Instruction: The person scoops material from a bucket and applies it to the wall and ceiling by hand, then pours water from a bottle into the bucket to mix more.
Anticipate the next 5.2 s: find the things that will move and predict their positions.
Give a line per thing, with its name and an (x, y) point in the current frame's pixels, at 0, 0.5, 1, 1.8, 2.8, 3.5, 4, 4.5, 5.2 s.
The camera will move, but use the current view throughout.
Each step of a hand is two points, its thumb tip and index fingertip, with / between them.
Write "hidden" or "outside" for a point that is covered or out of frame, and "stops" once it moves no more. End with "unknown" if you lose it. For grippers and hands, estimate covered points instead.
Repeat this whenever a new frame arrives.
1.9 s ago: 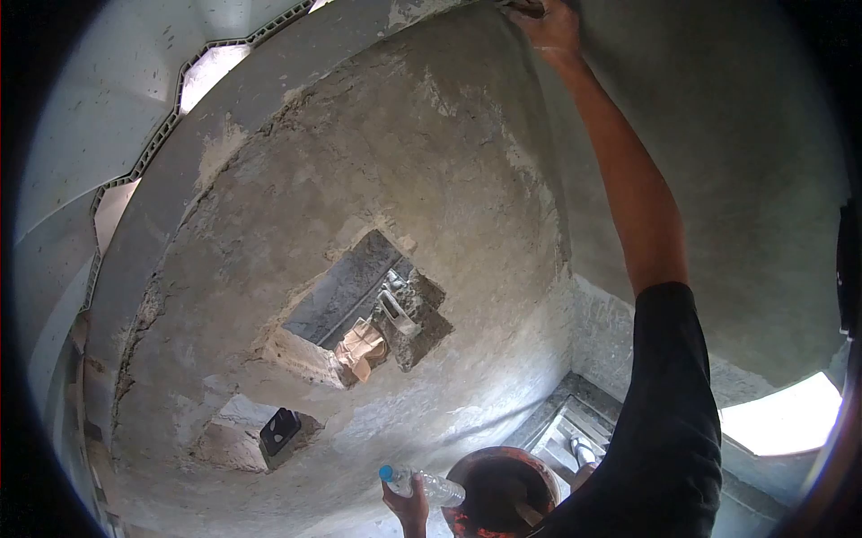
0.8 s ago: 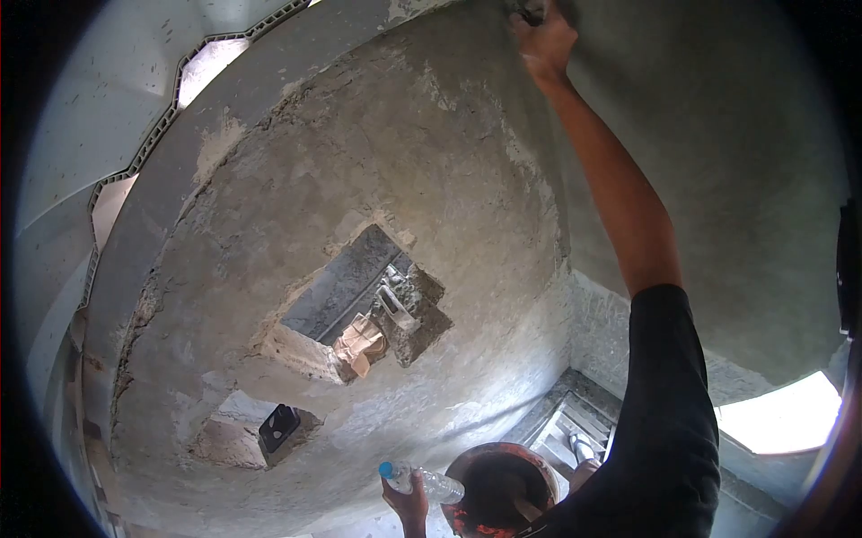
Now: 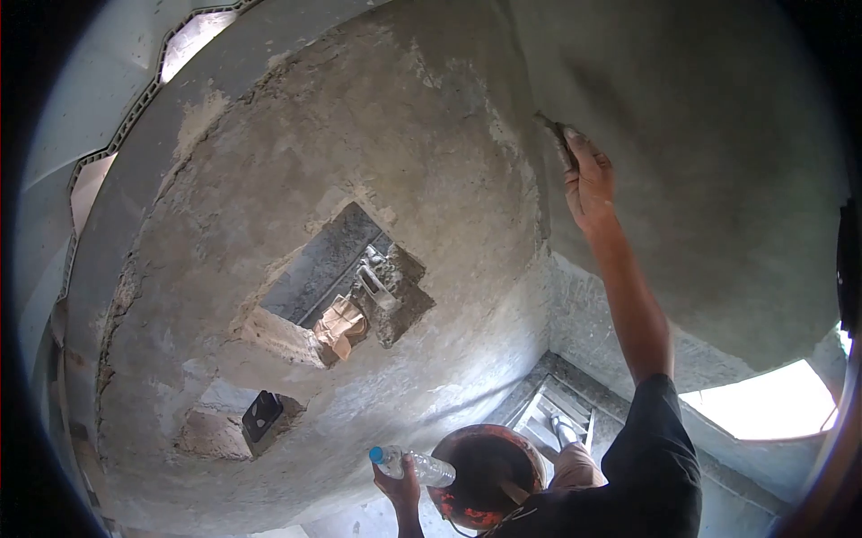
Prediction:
small cement-covered sponge: (559, 141) (550, 165) (528, 11) outside outside outside outside outside (542, 272)
left hand: (409, 454)/(388, 450) (404, 457)/(385, 452) (401, 457)/(381, 452) (396, 458)/(374, 455) (397, 456)/(378, 453) (397, 455)/(370, 452) (397, 460)/(377, 456) (399, 461)/(376, 458) (408, 467)/(389, 461)
right hand: (569, 139)/(563, 132) (551, 157)/(541, 151) (512, 16)/(519, 11) outside outside outside outside outside (553, 276)/(539, 265)

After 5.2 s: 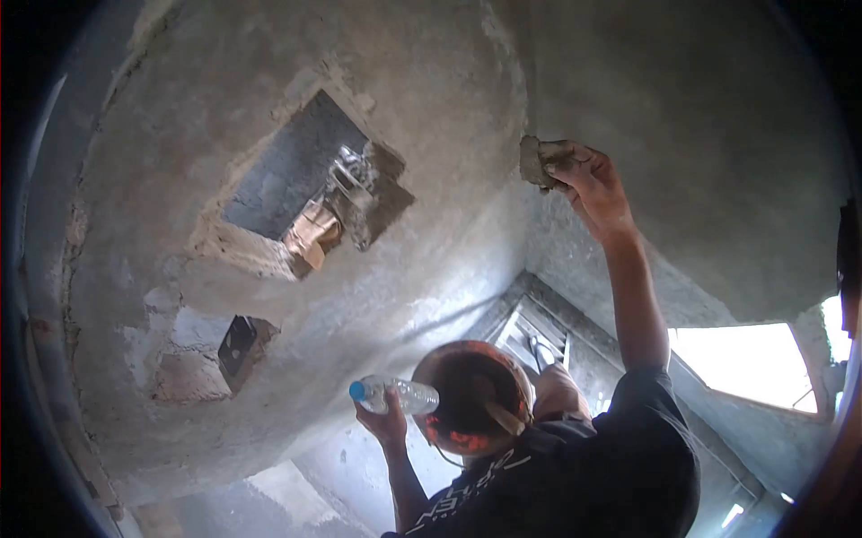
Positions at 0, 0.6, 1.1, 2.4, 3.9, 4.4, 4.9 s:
clear plastic water bottle with blue cap: (395, 395) (428, 400) (448, 399) (494, 355) (521, 305) (520, 301) (495, 321)
small cement-covered sponge: (541, 161) (486, 302) (462, 333) (555, 300) (573, 262) (595, 272) (630, 357)
left hand: (391, 387)/(370, 383) (459, 405)/(422, 356) (475, 398)/(447, 350) (527, 353)/(503, 327) (540, 304)/(527, 287) (548, 298)/(529, 277) (521, 307)/(498, 289)
right hand: (554, 167)/(539, 154) (497, 314)/(486, 300) (483, 343)/(463, 330) (564, 306)/(562, 289) (574, 260)/(574, 248) (596, 271)/(596, 257) (629, 343)/(631, 343)

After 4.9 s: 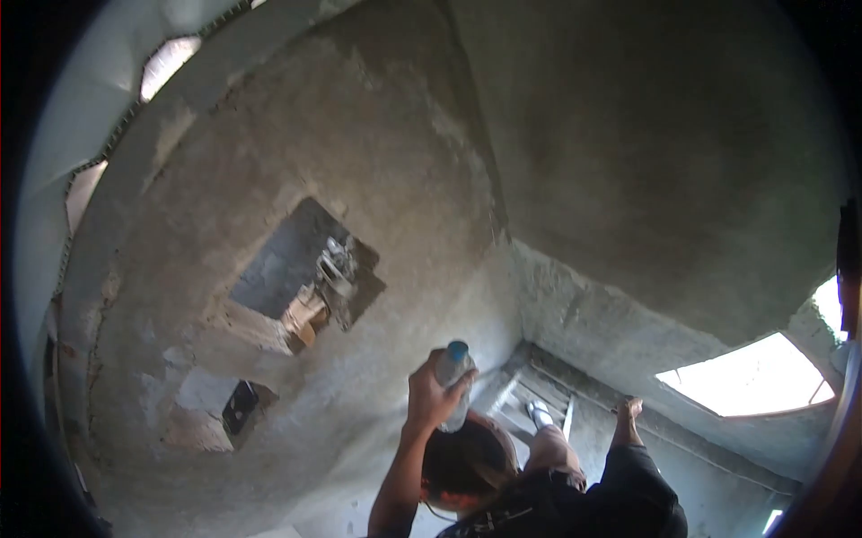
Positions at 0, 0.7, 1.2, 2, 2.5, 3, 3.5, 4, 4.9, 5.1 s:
clear plastic water bottle with blue cap: (454, 385) (397, 404) (389, 419) (392, 420) (393, 420) (394, 422) (397, 426) (395, 429) stops
small cement-covered sponge: (622, 406) (462, 8) outside (427, 5) (408, 18) (380, 24) (369, 18) (374, 33) (425, 15) (355, 42)
left hand: (476, 372)/(456, 358) (410, 392)/(393, 382) (399, 405)/(381, 400) (401, 405)/(385, 401) (403, 405)/(387, 401) (403, 407)/(387, 404) (405, 410)/(389, 406) (404, 413)/(387, 409) stops
right hand: (619, 393)/(622, 393) (440, 13)/(450, 7) outside/(429, 2) (420, 3)/outside (401, 20)/(403, 5) (378, 29)/(379, 11) (367, 28)/(367, 9) (376, 42)/(367, 22) (418, 17)/outside (357, 56)/(346, 35)

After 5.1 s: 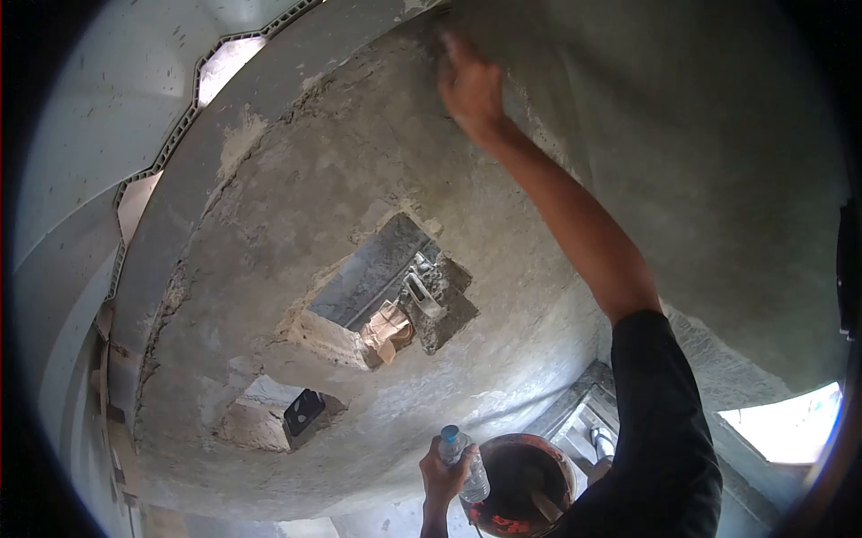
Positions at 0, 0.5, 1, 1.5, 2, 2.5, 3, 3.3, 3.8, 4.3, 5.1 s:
clear plastic water bottle with blue cap: (463, 463) (464, 461) (466, 464) (459, 467) (463, 472) (459, 476) (456, 478) (451, 482) (447, 482) (444, 480) (440, 479)
small cement-covered sponge: (448, 44) (435, 47) (444, 49) (468, 74) (503, 97) (541, 214) (590, 370) (572, 397) (573, 390) (557, 298) (455, 130)
left hand: (474, 448)/(457, 440) (475, 447)/(460, 441) (478, 451)/(462, 444) (471, 453)/(457, 447) (476, 458)/(462, 452) (471, 463)/(455, 456) (467, 468)/(451, 460) (462, 471)/(446, 465) (458, 471)/(443, 465) (454, 470)/(436, 463) (448, 468)/(432, 463)
right hand: (452, 61)/(437, 36) (446, 76)/(435, 53) (455, 69)/(437, 46) (480, 105)/(465, 75) (509, 126)/(497, 100) (540, 219)/(535, 197) (608, 372)/(597, 349) (587, 396)/(582, 369) (575, 392)/(578, 375) (553, 287)/(551, 273) (468, 140)/(454, 119)

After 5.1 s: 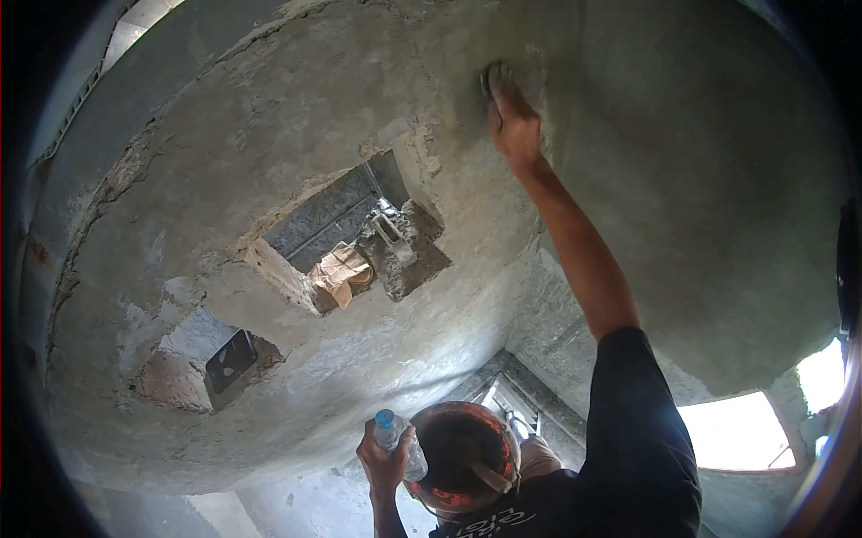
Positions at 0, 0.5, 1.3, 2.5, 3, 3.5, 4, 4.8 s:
clear plastic water bottle with blue cap: (400, 444) (407, 443) (414, 440) (415, 444) (417, 447) (422, 449) (417, 453) (401, 458)
small cement-covered sponge: (494, 82) (518, 61) (546, 59) (529, 19) (535, 16) (552, 50) (540, 140) (522, 395)
left hand: (410, 431)/(390, 425) (419, 430)/(398, 424) (428, 428)/(407, 419) (429, 431)/(408, 424) (430, 434)/(410, 426) (437, 437)/(416, 428) (431, 442)/(410, 434) (416, 447)/(393, 441)
right hand: (500, 95)/(499, 72) (510, 77)/(511, 55) (542, 69)/(547, 45) (532, 42)/(535, 23) (534, 31)/(536, 13) (543, 70)/(550, 46) (539, 149)/(540, 133) (528, 391)/(522, 381)

